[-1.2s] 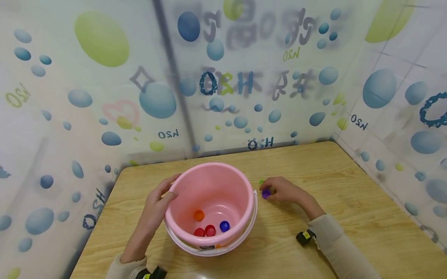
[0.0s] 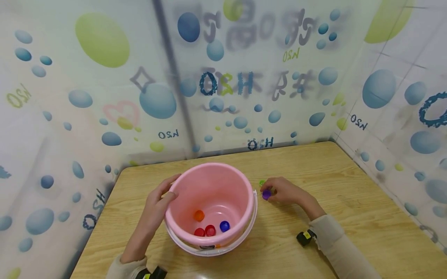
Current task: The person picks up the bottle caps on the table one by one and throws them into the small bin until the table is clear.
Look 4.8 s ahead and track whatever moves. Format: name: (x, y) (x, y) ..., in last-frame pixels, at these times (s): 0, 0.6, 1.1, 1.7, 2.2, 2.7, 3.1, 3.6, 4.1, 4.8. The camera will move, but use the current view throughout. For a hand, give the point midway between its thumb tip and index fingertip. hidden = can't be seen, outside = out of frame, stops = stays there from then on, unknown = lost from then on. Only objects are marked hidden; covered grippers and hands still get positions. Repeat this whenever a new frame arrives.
purple bottle cap: (267, 195) (267, 194) (267, 193) (267, 191) (267, 190) (267, 187) (267, 185) (266, 182) (264, 179) (263, 173)
right hand: (260, 196) (261, 196) (262, 195) (261, 193) (260, 192) (261, 189) (260, 186) (259, 184) (258, 181) (257, 176)

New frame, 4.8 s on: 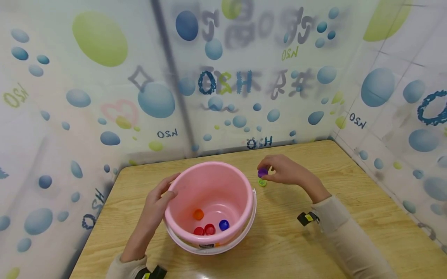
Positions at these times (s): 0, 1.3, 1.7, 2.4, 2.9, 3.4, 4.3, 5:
purple bottle cap: (263, 172) (259, 162) (258, 160) (256, 156) (254, 154) (251, 154) (245, 154) (240, 155)
right hand: (256, 175) (253, 166) (251, 164) (249, 159) (248, 157) (245, 158) (239, 158) (234, 159)

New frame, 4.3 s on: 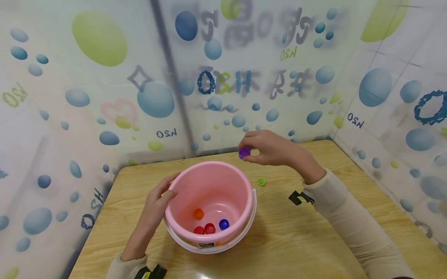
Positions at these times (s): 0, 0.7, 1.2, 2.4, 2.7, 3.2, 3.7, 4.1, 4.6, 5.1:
purple bottle cap: (244, 153) (239, 154) (233, 155) (206, 170) (203, 172) (200, 168) (202, 167) (203, 166) (206, 165) (215, 210)
right hand: (238, 158) (233, 159) (226, 160) (200, 176) (196, 178) (193, 174) (195, 173) (196, 172) (199, 169) (203, 169)

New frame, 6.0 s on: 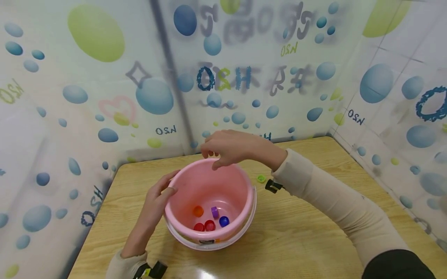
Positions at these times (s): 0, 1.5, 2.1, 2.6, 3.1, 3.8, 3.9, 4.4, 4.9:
right hand: (206, 166) (242, 158) (254, 163) (262, 166) (262, 171) (260, 173) (260, 173) (259, 175) (257, 177)

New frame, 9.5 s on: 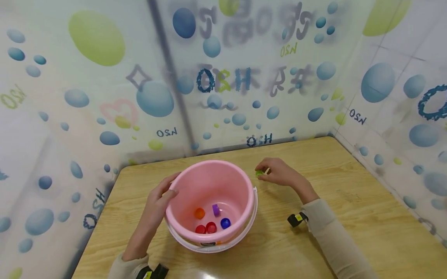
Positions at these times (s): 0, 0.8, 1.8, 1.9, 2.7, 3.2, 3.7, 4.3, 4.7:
green bottle cap: (260, 173) (261, 165) (258, 153) (258, 152) (257, 146) (251, 145) (244, 147) (233, 151) (224, 156)
right hand: (254, 174) (255, 167) (252, 156) (252, 155) (251, 149) (244, 148) (237, 151) (226, 156) (218, 161)

